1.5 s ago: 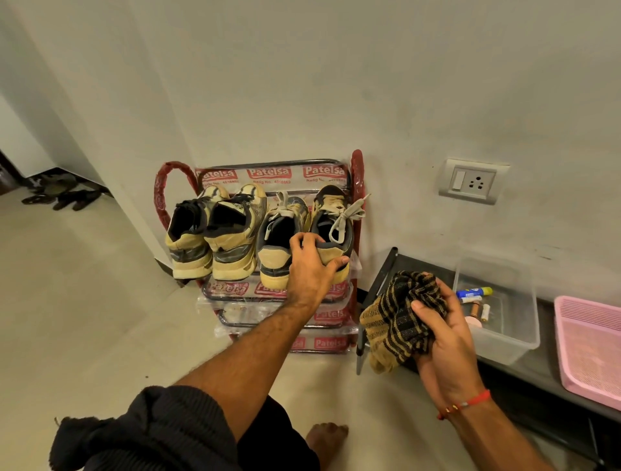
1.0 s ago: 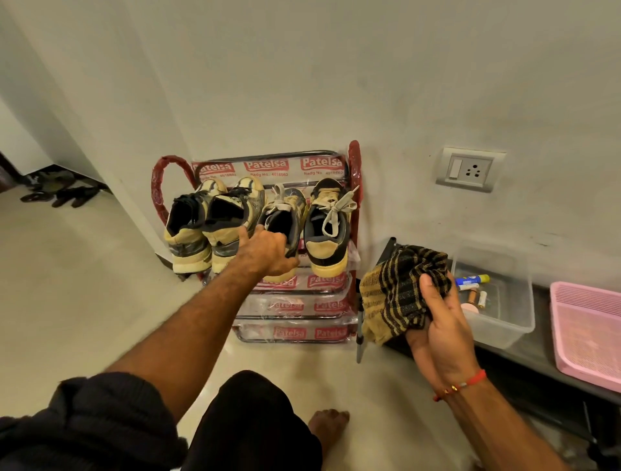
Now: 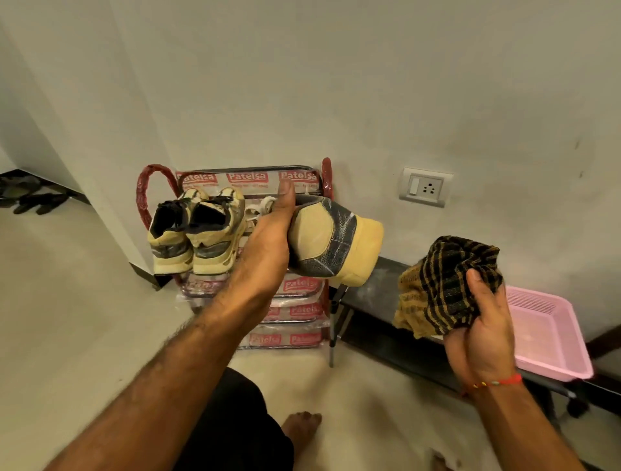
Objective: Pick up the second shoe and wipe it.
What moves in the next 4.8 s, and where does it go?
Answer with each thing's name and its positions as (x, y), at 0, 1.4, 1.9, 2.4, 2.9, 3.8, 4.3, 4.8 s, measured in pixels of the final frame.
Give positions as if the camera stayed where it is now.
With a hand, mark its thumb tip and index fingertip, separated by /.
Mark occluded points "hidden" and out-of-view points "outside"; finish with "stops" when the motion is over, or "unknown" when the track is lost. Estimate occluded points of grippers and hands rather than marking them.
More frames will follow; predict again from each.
brown and black striped cloth: (448, 286) (375, 318) (354, 331) (361, 331) (393, 333) (404, 312) (361, 318) (339, 327)
dark low-top sneaker with cream stripes and white scribbles: (325, 238) (349, 307) (334, 337) (335, 335) (347, 331) (356, 301) (362, 307) (371, 309)
left hand: (288, 182)/(332, 207) (324, 273)/(371, 297) (314, 262)/(337, 310) (323, 260)/(340, 306) (352, 369)/(357, 335) (339, 302)/(332, 289) (331, 282)/(314, 296) (319, 294)/(313, 299)
right hand: (470, 274)/(473, 254) (387, 331)/(364, 304) (372, 345)/(344, 319) (390, 338)/(363, 314) (389, 333)/(379, 310) (406, 310)/(406, 277) (372, 334)/(355, 303) (371, 329)/(357, 310)

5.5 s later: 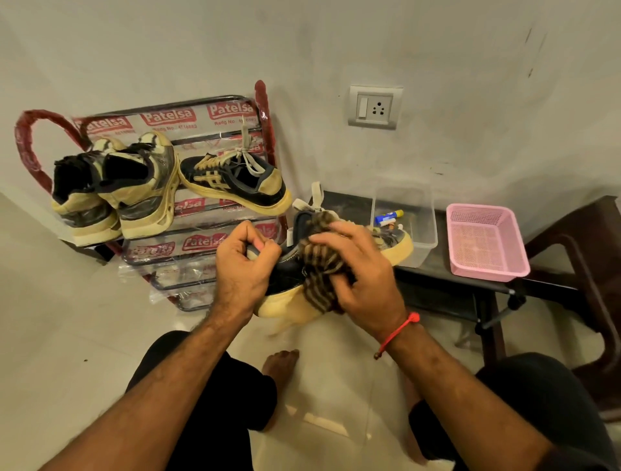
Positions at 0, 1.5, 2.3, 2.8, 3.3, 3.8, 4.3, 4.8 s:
brown and black striped cloth: (322, 267) (359, 292) (363, 258) (336, 268) (315, 287) (308, 311) (307, 310) (341, 256)
dark low-top sneaker with cream stripes and white scribbles: (315, 260) (325, 240) (307, 237) (295, 238) (293, 263) (282, 285) (290, 298) (301, 308)
left hand: (271, 241)/(263, 251) (349, 261)/(335, 225) (312, 253)/(315, 234) (282, 258)/(292, 229) (297, 255)/(289, 210) (273, 252)/(280, 229) (286, 259)/(296, 239) (293, 262)/(300, 241)
right hand: (334, 266)/(322, 236) (336, 262)/(343, 231) (368, 249)/(363, 221) (353, 248)/(338, 219) (314, 271)/(319, 242) (308, 305)/(291, 281) (317, 284)/(295, 268) (323, 268)/(327, 238)

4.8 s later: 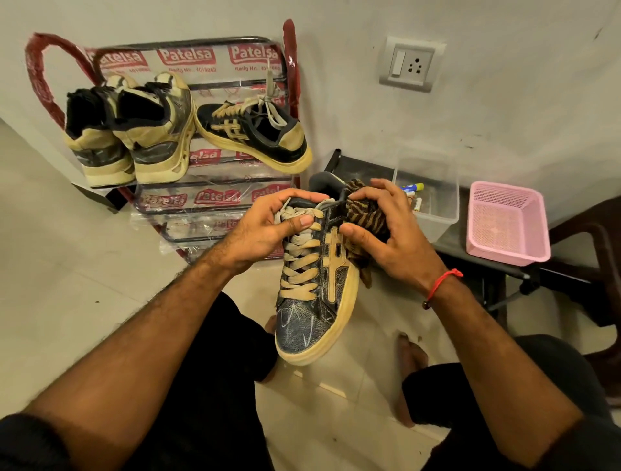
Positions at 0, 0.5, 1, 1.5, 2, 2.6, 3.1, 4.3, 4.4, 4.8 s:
brown and black striped cloth: (364, 218) (319, 266) (349, 241) (348, 252) (344, 264) (345, 285) (371, 242) (373, 246) (380, 240) (389, 233)
dark low-top sneaker with cream stripes and white scribbles: (316, 267) (305, 266) (309, 256) (308, 266) (307, 265) (302, 276) (312, 281) (307, 273) stops
left hand: (313, 219)/(322, 199) (304, 211)/(313, 194) (299, 202)/(307, 185) (306, 209)/(314, 195) (305, 210)/(313, 196) (304, 221)/(315, 208) (312, 225)/(323, 213) (320, 225)/(313, 214) (321, 230)/(317, 220) (320, 233)/(321, 227)
right hand: (344, 229)/(350, 199) (331, 276)/(309, 252) (335, 242)/(330, 214) (331, 251)/(322, 226) (332, 274)/(318, 252) (327, 289)/(309, 263) (358, 230)/(354, 211) (362, 232)/(364, 204) (374, 218)/(375, 194) (380, 210)/(379, 193)

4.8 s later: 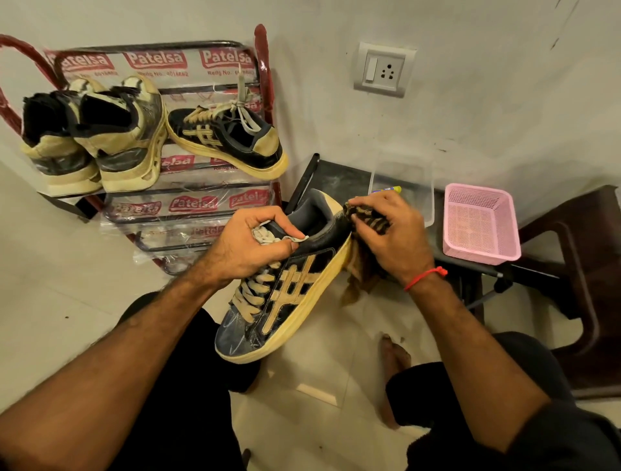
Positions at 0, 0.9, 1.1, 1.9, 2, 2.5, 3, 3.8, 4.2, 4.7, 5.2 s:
brown and black striped cloth: (365, 238) (347, 246) (310, 257) (331, 240) (311, 249) (307, 276) (322, 264) (293, 324) (292, 310) (294, 296) (332, 267)
dark low-top sneaker with cream stripes and white scribbles: (283, 280) (285, 277) (283, 279) (290, 283) (280, 288) (277, 277) (280, 271) (270, 273) (270, 282) (267, 303) (278, 291)
left hand: (294, 240)/(295, 234) (292, 232)/(292, 223) (289, 228)/(291, 220) (296, 212)/(298, 215) (298, 214)/(301, 218) (282, 203)/(283, 209) (276, 200)/(277, 204) (274, 203)/(274, 207) (287, 210)/(284, 215) (299, 222)/(298, 231) (297, 212)/(293, 223)
right hand: (355, 216)/(354, 198) (337, 226)/(338, 205) (310, 254)/(303, 229) (311, 248)/(306, 225) (308, 250)/(302, 227) (297, 280)/(286, 260) (303, 256)/(297, 235) (277, 327)/(256, 312) (286, 317)/(265, 298) (291, 289)/(274, 268) (322, 247)/(314, 225)

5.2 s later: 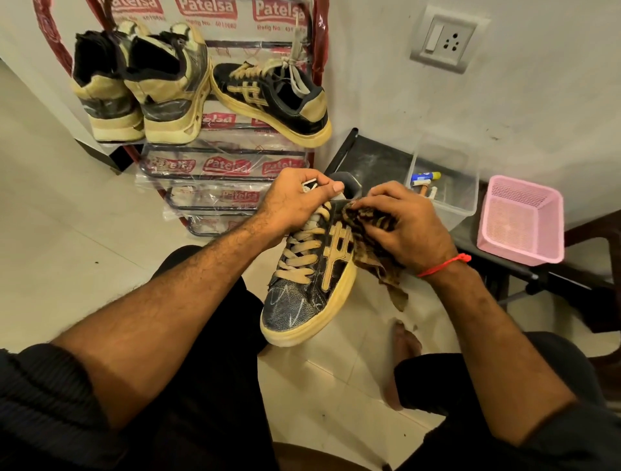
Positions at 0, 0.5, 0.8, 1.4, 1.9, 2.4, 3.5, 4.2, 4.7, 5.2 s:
brown and black striped cloth: (372, 243) (383, 226) (375, 247) (397, 219) (371, 220) (387, 234) (394, 243) (375, 239) (387, 220) (367, 248)
dark low-top sneaker with cream stripes and white scribbles: (312, 260) (315, 248) (314, 252) (316, 252) (314, 257) (319, 255) (320, 255) (323, 200) (325, 191) (322, 193)
left hand: (342, 183)/(336, 194) (327, 179)/(326, 183) (328, 181)/(327, 184) (327, 183)/(327, 188) (336, 190)/(335, 192) (342, 193)/(341, 194) (337, 231)/(318, 215) (307, 180)/(287, 165) (307, 168)/(286, 156) (314, 171)/(295, 160)
right hand: (364, 221)/(358, 198) (372, 220)/(368, 198) (365, 222)/(360, 198) (391, 216)/(385, 195) (352, 232)/(346, 210) (375, 216)/(371, 195) (383, 216)/(385, 201) (364, 249)/(359, 221) (386, 216)/(387, 190) (368, 232)/(365, 210)

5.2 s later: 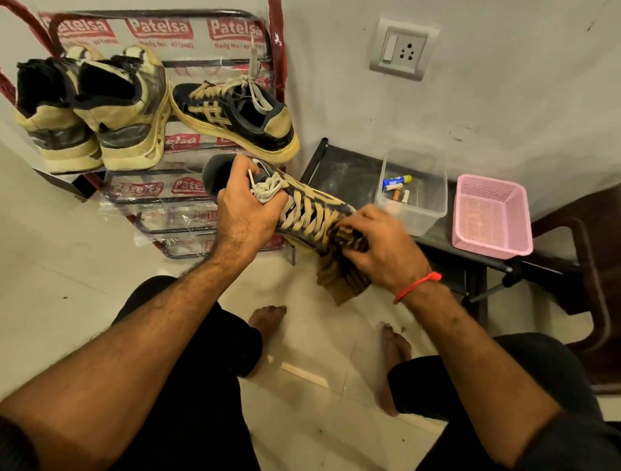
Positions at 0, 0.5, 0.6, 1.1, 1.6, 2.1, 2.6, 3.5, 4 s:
brown and black striped cloth: (343, 260) (339, 333) (342, 304) (350, 234) (336, 262) (361, 228) (378, 223) (391, 241) (346, 261)
dark low-top sneaker with cream stripes and white scribbles: (293, 209) (294, 194) (283, 204) (291, 213) (284, 220) (299, 215) (303, 219) (297, 223) (288, 222)
left hand: (282, 188)/(261, 178) (265, 177)/(242, 169) (267, 184)/(245, 175) (279, 188)/(257, 181) (269, 189)/(250, 183) (292, 193)/(269, 186) (288, 197)/(267, 189) (281, 195)/(262, 187) (273, 194)/(255, 188)
right hand: (343, 244)/(339, 222) (327, 303)/(317, 292) (337, 271)/(328, 258) (342, 254)/(342, 212) (328, 277)/(322, 252) (353, 237)/(351, 214) (366, 230)/(364, 202) (379, 248)/(367, 232) (336, 274)/(326, 254)

